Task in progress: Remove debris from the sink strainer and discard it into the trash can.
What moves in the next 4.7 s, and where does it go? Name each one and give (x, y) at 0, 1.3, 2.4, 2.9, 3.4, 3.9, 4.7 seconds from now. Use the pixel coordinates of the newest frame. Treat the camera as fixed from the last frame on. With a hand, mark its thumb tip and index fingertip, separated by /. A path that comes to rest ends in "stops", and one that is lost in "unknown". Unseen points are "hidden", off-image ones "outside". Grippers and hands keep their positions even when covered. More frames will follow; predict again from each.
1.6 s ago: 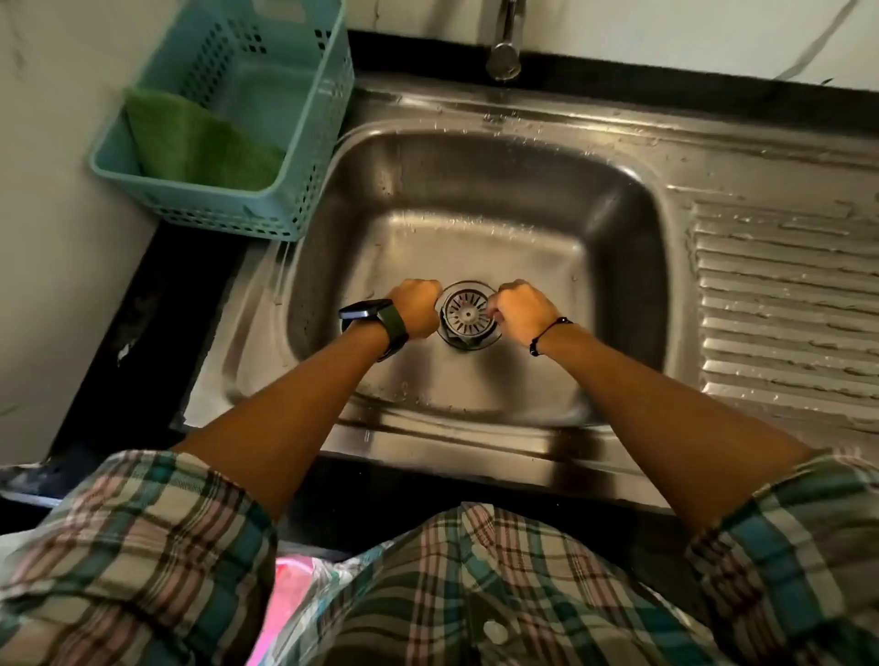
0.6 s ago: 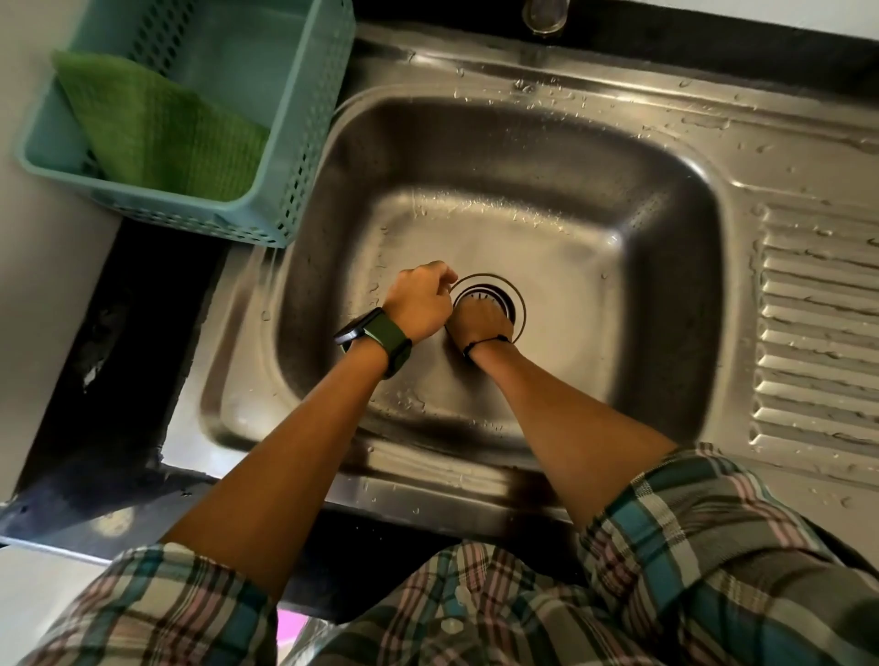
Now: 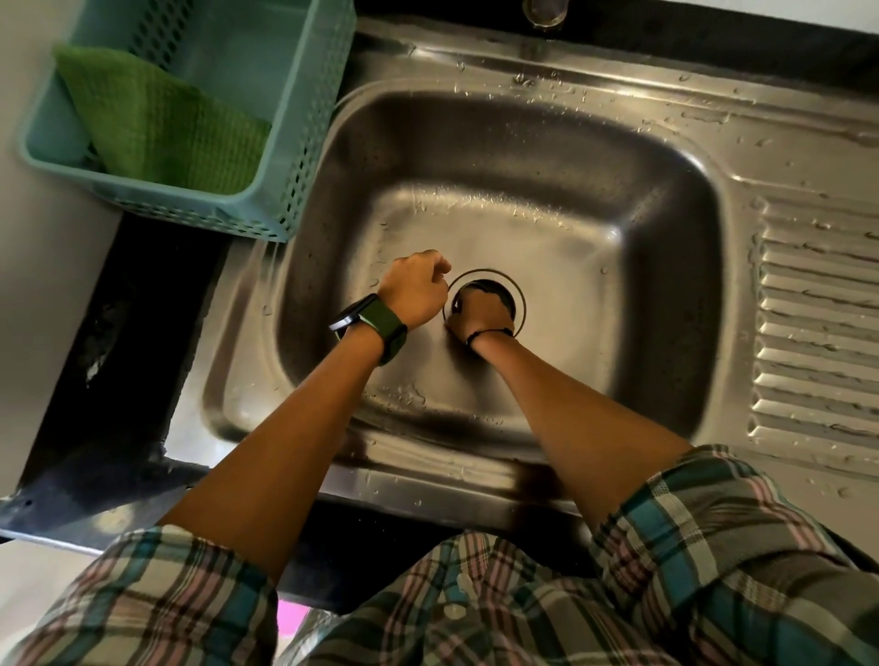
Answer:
round metal sink strainer: (481, 299) (842, 326) stops
bunch of colorful wrapper scraps: hidden (508, 348) (459, 309) (483, 298) (453, 277) (437, 283) (450, 266)
left hand: (434, 278)/(446, 264) (568, 283)/(577, 275) (417, 272)/(433, 257) (441, 282)/(455, 270) (447, 261)/(456, 266) (441, 259)/(443, 266) (451, 269)/(454, 262)
right hand: (455, 313)/(459, 314) outside (461, 311)/(465, 315) (492, 289)/(499, 278) (506, 277)/(486, 277) (499, 303)/(495, 286) (468, 257)/(463, 258)

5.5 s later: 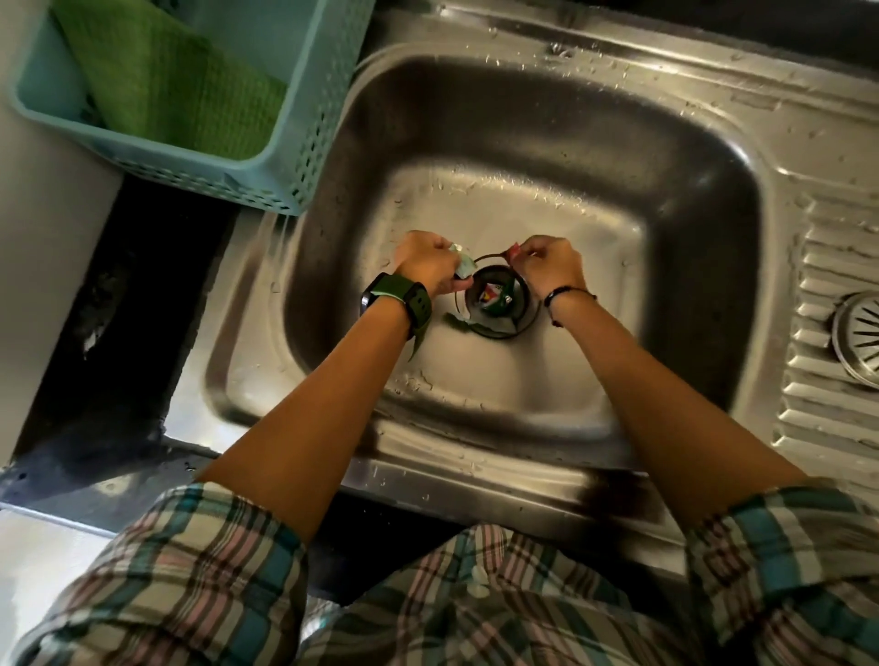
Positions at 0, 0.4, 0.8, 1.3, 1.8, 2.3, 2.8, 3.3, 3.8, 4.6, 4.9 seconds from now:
bunch of colorful wrapper scraps: (463, 264) (488, 256) (462, 256) (490, 253) (465, 238) (457, 267) (503, 259) (465, 243) (441, 252) (467, 236) (459, 242)
left hand: (459, 265)/(466, 257) (491, 255)/(499, 259) (460, 259)/(467, 258) (474, 252)/(482, 252) (446, 232)/(449, 223) (447, 253)/(444, 245) (489, 242)/(491, 236) (442, 232)/(446, 225) (423, 243)/(428, 235) (448, 214)/(449, 214) (442, 231)/(442, 224)
right hand: (510, 248)/(506, 259) (486, 249)/(497, 263) (484, 330)/(486, 312) (543, 257)/(530, 261) (536, 253)/(526, 233) (482, 304)/(478, 284) (502, 223)/(491, 224) (509, 240)/(495, 242) (494, 286)/(498, 284) (499, 230)/(484, 212) (480, 236)/(474, 257)

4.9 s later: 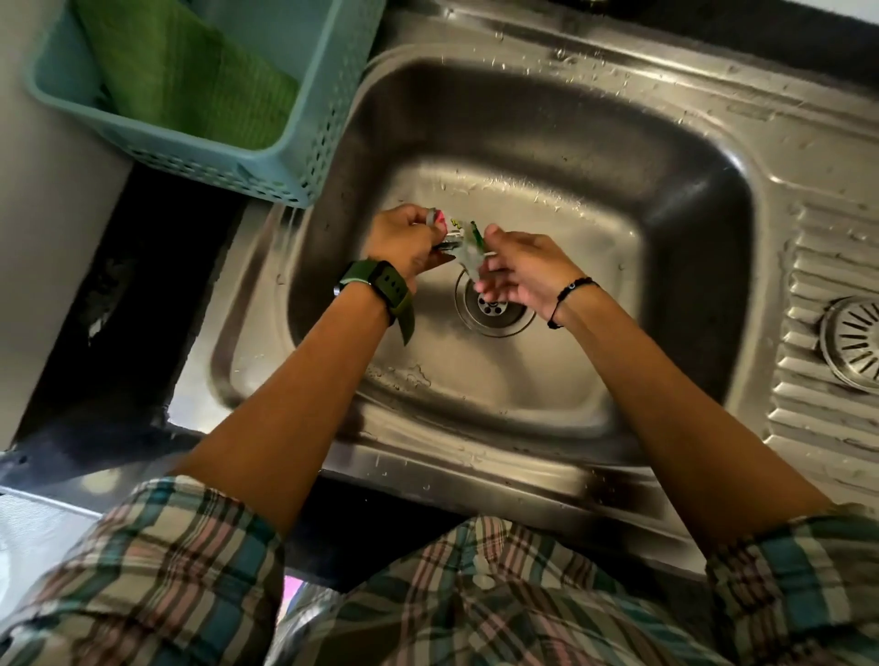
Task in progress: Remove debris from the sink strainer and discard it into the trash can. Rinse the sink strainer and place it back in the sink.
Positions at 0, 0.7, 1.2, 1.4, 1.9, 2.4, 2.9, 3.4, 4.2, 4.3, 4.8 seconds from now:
round metal sink strainer: (853, 342) (853, 342) (853, 342) (853, 342) (853, 342) (853, 342) (853, 342) (853, 342) (837, 317) (820, 294) (632, 139)
bunch of colorful wrapper scraps: (461, 240) outside outside (209, 633) (280, 539) (292, 559) (292, 559) hidden hidden hidden hidden
left hand: (445, 230)/(446, 222) outside outside (212, 649)/(203, 633) (284, 546)/(291, 543) (227, 619)/(212, 588) outside (662, 458)/(726, 462) (737, 303)/(788, 297) (715, 289)/(763, 287) (597, 170)/(610, 166)
right hand: (483, 236)/(476, 256) outside outside (214, 632)/(206, 630) (281, 540)/(276, 536) (253, 570)/(243, 562) (167, 641)/(78, 600) (745, 438)/(724, 371) (811, 337)/outside (792, 310)/(865, 268) (659, 156)/(682, 73)

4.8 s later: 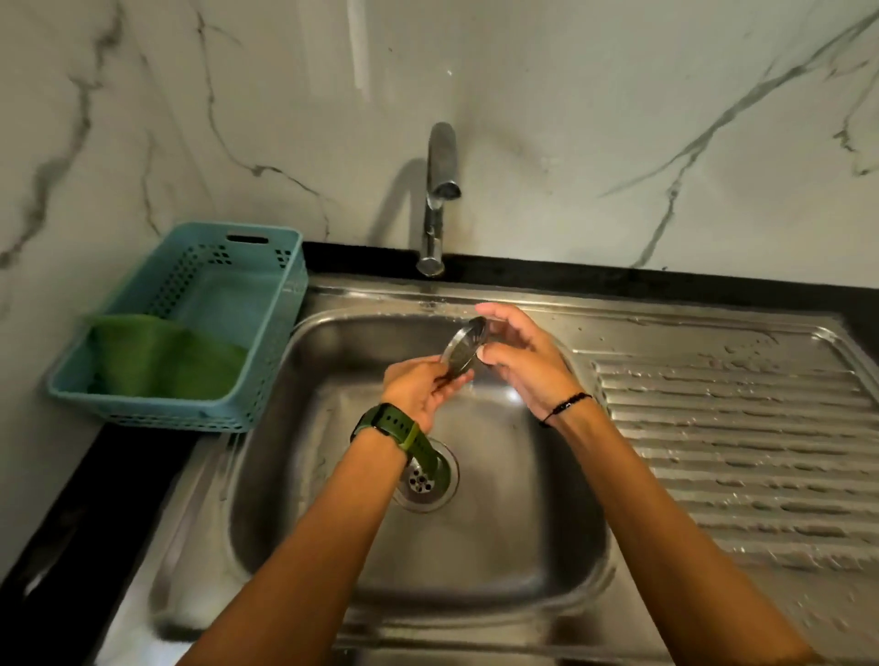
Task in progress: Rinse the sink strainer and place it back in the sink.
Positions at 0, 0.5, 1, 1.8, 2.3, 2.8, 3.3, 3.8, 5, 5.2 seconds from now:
round metal sink strainer: (464, 346) (429, 341) (435, 344) (438, 353) (428, 321) (424, 337) (421, 340) (423, 358) (417, 339) (423, 330)
left hand: (449, 366)/(459, 362) (413, 350)/(410, 337) (417, 351)/(415, 340) (421, 357)/(418, 343) (415, 339)/(427, 332) (415, 310)/(432, 315) (397, 324)/(415, 332) (409, 356)/(419, 348) (412, 319)/(424, 321) (420, 331)/(428, 329)
right hand: (478, 354)/(472, 313) (422, 233)/(432, 244) (426, 229)/(430, 242) (427, 324)/(413, 332) (433, 353)/(418, 336) (441, 365)/(411, 331) (428, 342)/(425, 329) (427, 312)/(412, 316) (422, 330)/(400, 312) (427, 309)/(413, 301)

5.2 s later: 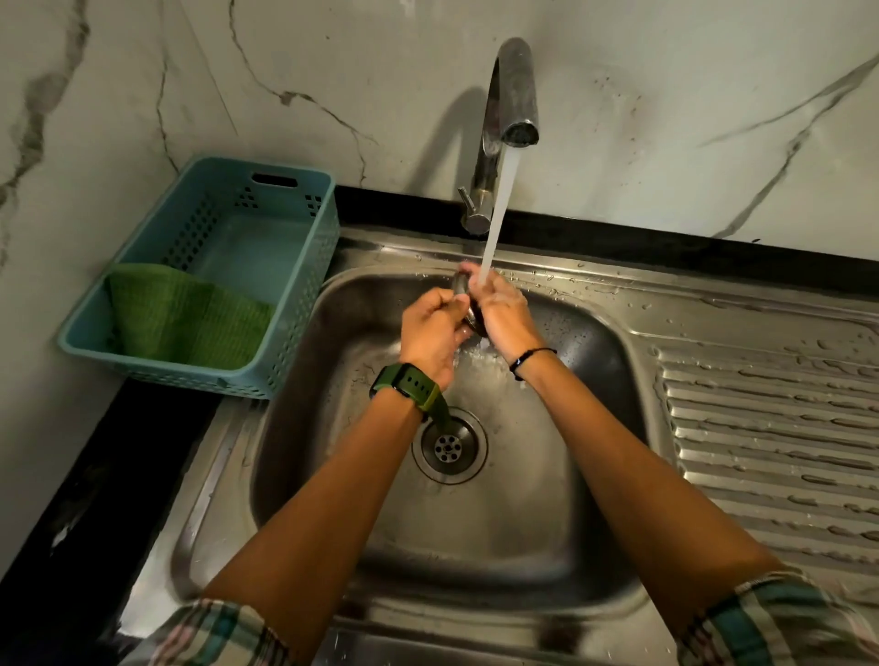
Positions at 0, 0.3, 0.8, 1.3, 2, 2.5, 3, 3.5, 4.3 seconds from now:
round metal sink strainer: (467, 302) (450, 299) (461, 292) (415, 344) (444, 426) (449, 442) stops
left hand: (462, 301)/(472, 301) (474, 323)/(480, 295) (458, 300)/(483, 298) (403, 333)/(414, 320) (439, 422)/(442, 425) (446, 468)/(446, 463) (443, 392)/(451, 399) (436, 370)/(445, 376) (473, 330)/(484, 328)
right hand: (472, 276)/(456, 266) (454, 290)/(438, 271) (472, 275)/(459, 275) (465, 352)/(449, 358) (479, 387)/(468, 388) (474, 361)/(457, 369) (478, 366)/(450, 373) (468, 382)/(461, 387) (467, 236)/(474, 250)

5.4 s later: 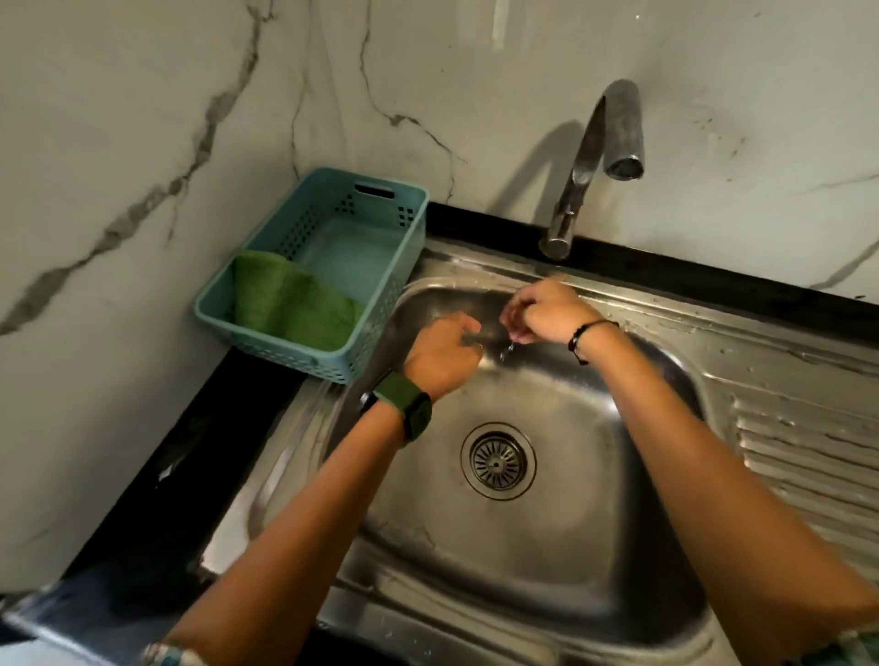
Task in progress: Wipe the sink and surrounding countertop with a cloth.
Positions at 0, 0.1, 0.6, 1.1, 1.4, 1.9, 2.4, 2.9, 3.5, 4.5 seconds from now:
green cloth: (291, 301) (291, 301) (306, 300) (268, 253) (244, 273) (281, 478) (298, 475) (329, 504) (337, 551) (323, 557)
left hand: (477, 348)/(482, 331) (443, 343)/(449, 320) (285, 303)/(313, 286) (235, 314)/(253, 307) (174, 333)/(230, 330) (238, 469)/(290, 469) (242, 563)/(261, 496) (236, 526)/(235, 478) (195, 522)/(227, 485) (204, 547)/(212, 507)
right hand: (521, 318)/(501, 323) (491, 318)/(464, 316) (295, 266)/(299, 274) (252, 234)/(249, 234) (242, 258)/(219, 228) (234, 561)/(220, 468) (293, 552)/(283, 511) (259, 589)/(248, 521) (327, 644)/(301, 578) (258, 606)/(237, 541)

